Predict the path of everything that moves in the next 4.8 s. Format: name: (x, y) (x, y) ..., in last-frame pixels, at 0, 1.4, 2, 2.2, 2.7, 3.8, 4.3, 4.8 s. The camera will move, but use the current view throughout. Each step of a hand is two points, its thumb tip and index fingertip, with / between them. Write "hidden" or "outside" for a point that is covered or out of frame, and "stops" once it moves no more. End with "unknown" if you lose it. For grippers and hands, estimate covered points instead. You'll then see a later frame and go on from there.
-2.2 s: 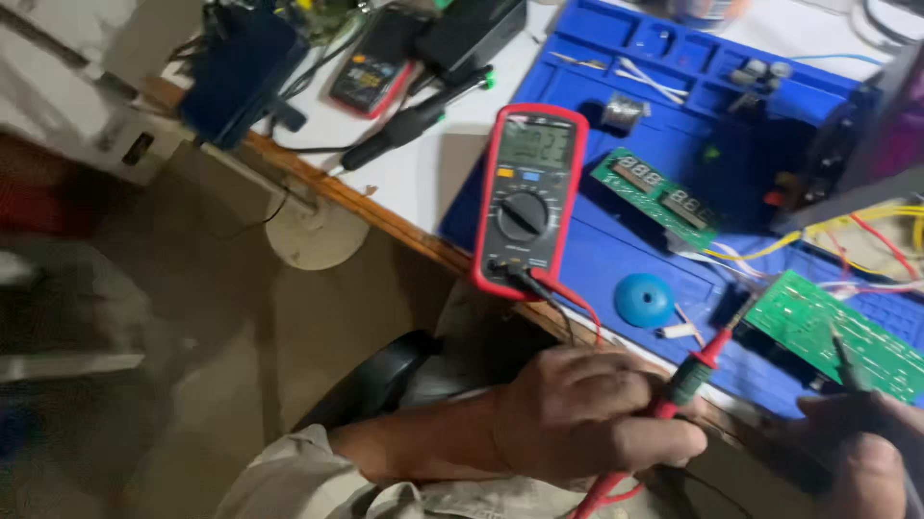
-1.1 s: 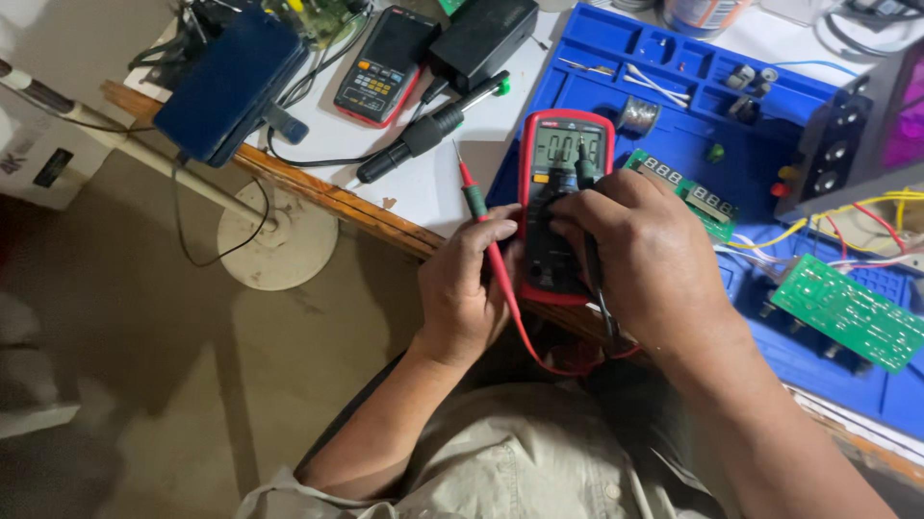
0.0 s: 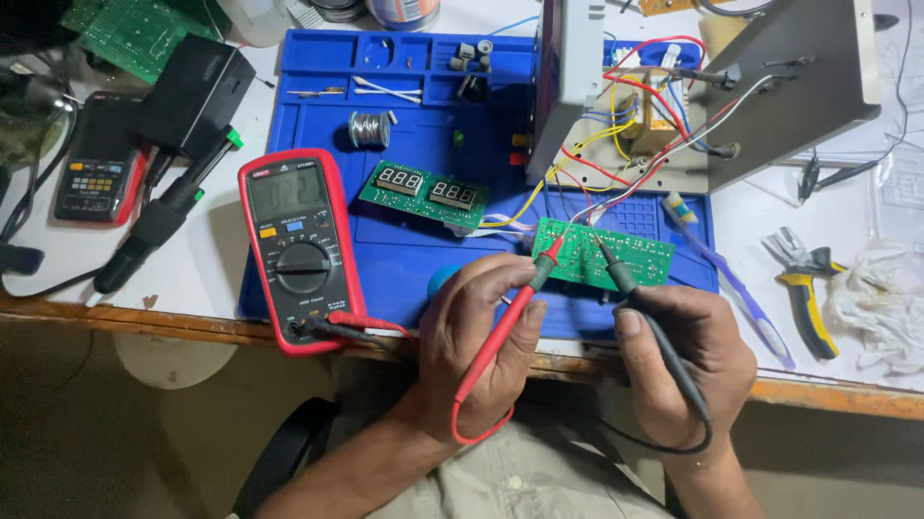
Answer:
black multimeter probe: (644, 314) (619, 314) (609, 301) (626, 306) (618, 309) (636, 292) stops
right hand: (632, 324)/(652, 301) (611, 335)/(624, 308) (608, 328)/(622, 300) (622, 323)/(637, 293) (613, 331)/(626, 307) (637, 317)/(654, 291) stops

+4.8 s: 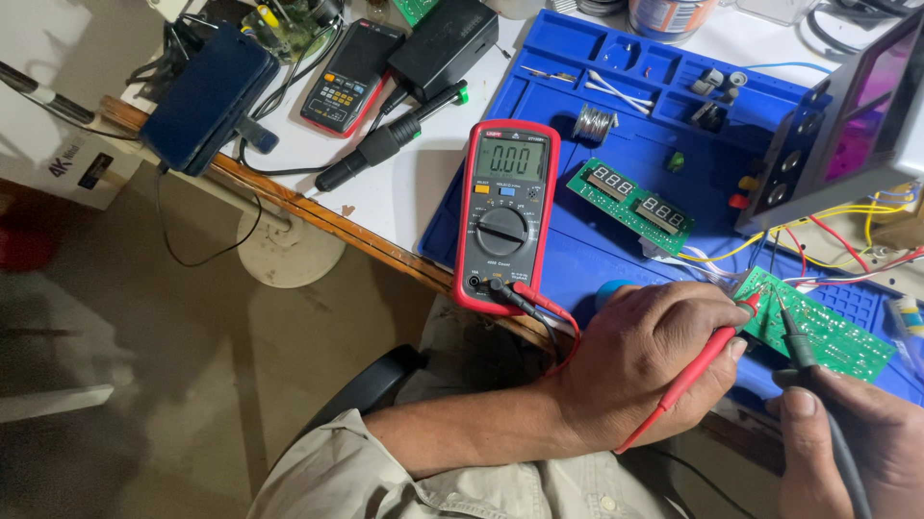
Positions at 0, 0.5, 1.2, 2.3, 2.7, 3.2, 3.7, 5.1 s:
black multimeter probe: (811, 379) (809, 378) (833, 404) (834, 407) (836, 408) (838, 401) (837, 397) (835, 410)
left hand: (737, 354)/(743, 325) (738, 353)/(743, 323) (750, 379)/(749, 347) (737, 374)/(758, 341) (737, 376)/(754, 340) (744, 377)/(755, 339) (739, 378)/(754, 341) (750, 384)/(756, 343)
right hand: (802, 403)/(831, 387) (798, 400)/(799, 381) (821, 420)/(859, 409) (807, 419)/(822, 407) (807, 422)/(827, 406) (813, 421)/(828, 400) (812, 421)/(829, 398) (825, 433)/(852, 419)

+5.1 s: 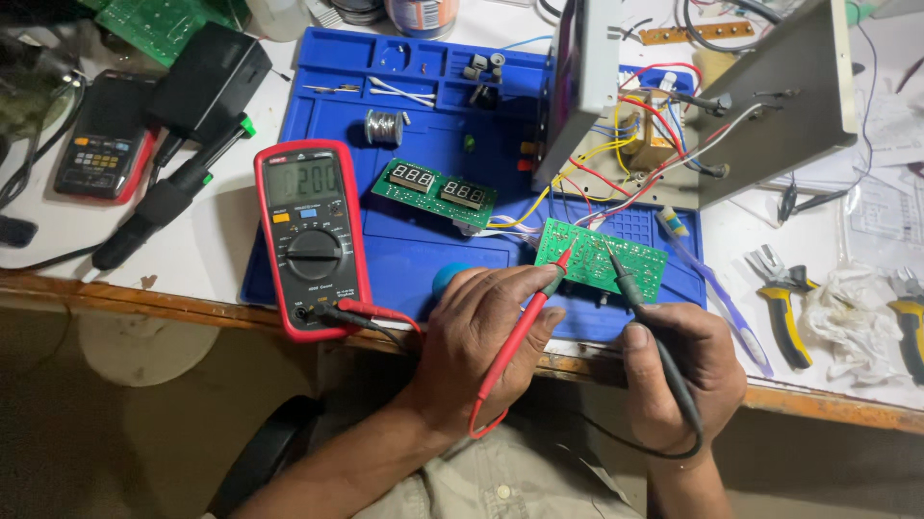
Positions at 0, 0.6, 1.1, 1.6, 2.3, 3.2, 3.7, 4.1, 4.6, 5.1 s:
red multimeter probe: (530, 314) (527, 318) (529, 250) (543, 203) (541, 213) (562, 205) (553, 203) (552, 202) (570, 211) (560, 210)
black multimeter probe: (642, 317) (673, 230) (659, 198) (673, 214) (676, 211) (680, 216) (676, 222) (712, 216) (681, 210) (677, 218)
left hand: (559, 322)/(554, 285) (562, 318)/(557, 276) (568, 248)/(561, 230) (586, 194)/(590, 184) (583, 204)/(589, 190) (600, 194)/(625, 181) (604, 193)/(624, 183) (596, 187)/(613, 176) (620, 199)/(640, 174) (606, 201)/(627, 181)
right hand: (640, 339)/(656, 320) (640, 245)/(647, 215) (616, 212)/(635, 208) (636, 235)/(649, 227) (638, 232)/(649, 224) (643, 233)/(656, 227) (633, 231)/(655, 231) (678, 219)/(695, 221) (650, 226)/(666, 222) (650, 229)/(653, 208)

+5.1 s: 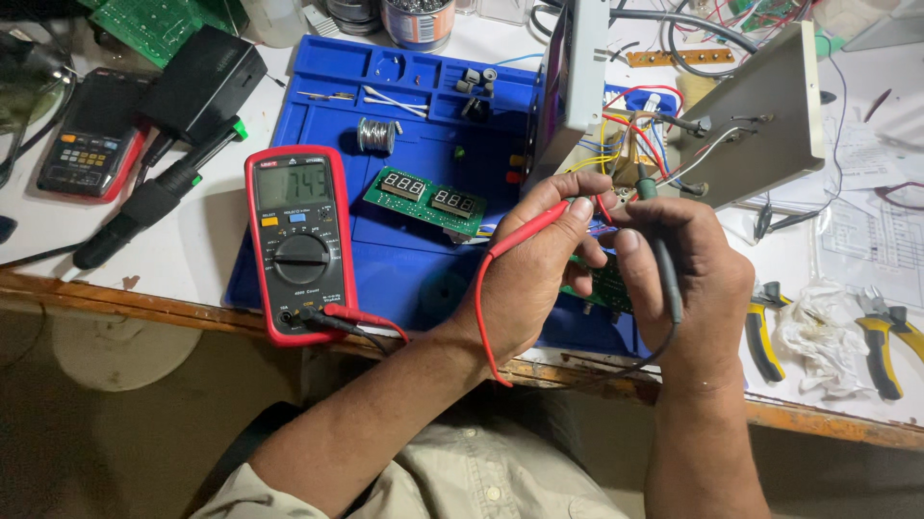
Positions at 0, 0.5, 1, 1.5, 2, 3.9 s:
red multimeter probe: (546, 221) (543, 220) (542, 230) (545, 230) (545, 233) (554, 238)
black multimeter probe: (657, 231) (692, 145) (649, 129) (648, 141) (644, 142) hidden
left hand: (590, 213)/(610, 195) (589, 212)/(608, 189) (586, 223)/(606, 196) (590, 217)/(615, 196) (590, 221)/(614, 199) (601, 226)/(628, 202)
right hand: (631, 241)/(634, 221) (677, 130)/(648, 124) (628, 136)/(628, 119) (622, 148)/(626, 138) (617, 149)/(621, 134) (647, 137)/(655, 124)

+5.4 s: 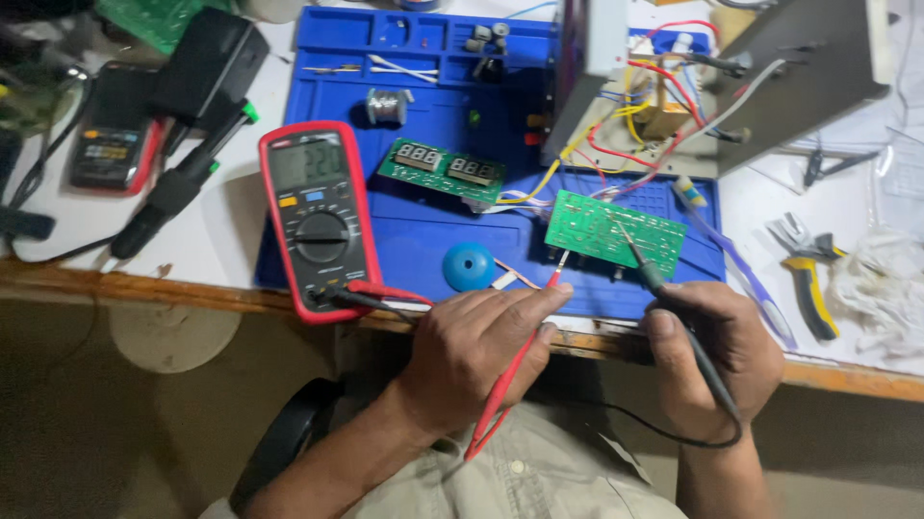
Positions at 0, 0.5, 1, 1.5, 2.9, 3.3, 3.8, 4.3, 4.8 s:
red multimeter probe: (521, 349) (470, 319) (457, 181) (469, 170) (474, 169) (479, 172) (486, 159) (495, 161) (487, 152)
black multimeter probe: (667, 300) (618, 288) (571, 261) (570, 265) (565, 262) (570, 261) (585, 248) (590, 250) (568, 246)
left hand: (551, 333)/(566, 299) (492, 313)/(487, 251) (503, 201)/(477, 199) (506, 186)/(476, 192) (511, 188)/(477, 196) (512, 186)/(476, 196) (509, 183)/(482, 193) (517, 183)/(484, 194) (516, 181)/(489, 187)
right hand: (667, 324)/(679, 298) (597, 317)/(608, 284) (552, 265)/(560, 248) (552, 266)/(557, 252) (549, 266)/(554, 252) (551, 265)/(553, 252) (551, 252)/(560, 241) (553, 256)/(558, 244) (545, 263)/(547, 251)

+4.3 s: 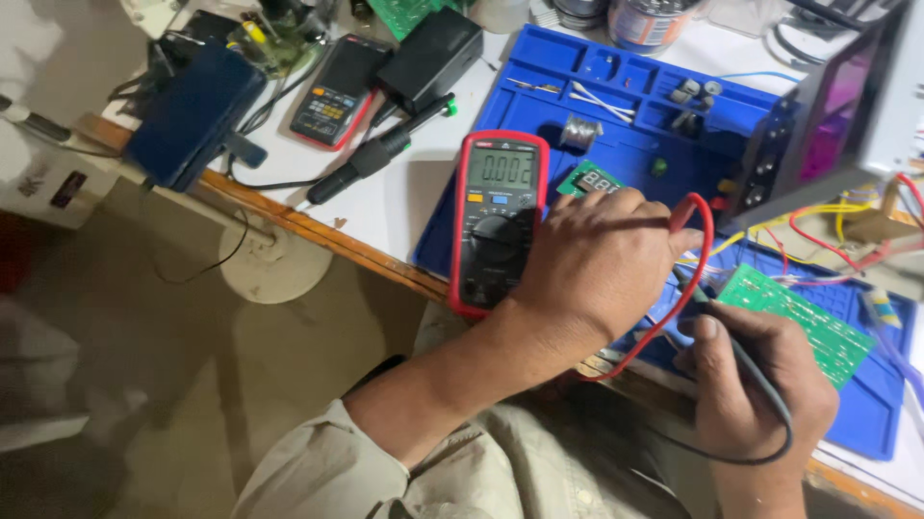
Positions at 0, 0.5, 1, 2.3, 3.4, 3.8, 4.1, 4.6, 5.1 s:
red multimeter probe: (681, 216) (668, 202) (597, 344) (341, 97) (461, 153) stops
black multimeter probe: (719, 324) (706, 319) (753, 382) hidden (431, 183) stops
green seven-segment display board: (606, 187) (606, 187) (606, 187) (606, 187) (606, 187) (656, 237) (657, 233) (677, 230) (662, 205)
left hand: (701, 245)/(657, 244) (695, 240)/(658, 238) (651, 359)/(686, 305) (341, 70)/(340, 45) (641, 306)/(674, 260) (645, 281)/(657, 230) (644, 266)/(672, 220) (662, 282)/(738, 222) (661, 272)/(744, 224)
right hand: (712, 326)/(718, 316) (706, 331)/(708, 319) (744, 419)/(750, 394) outside/(647, 485) (756, 440)/(764, 416) (744, 427)/(746, 404) (762, 421)/(767, 392) (708, 274)/(721, 256) (726, 262)/(726, 276)

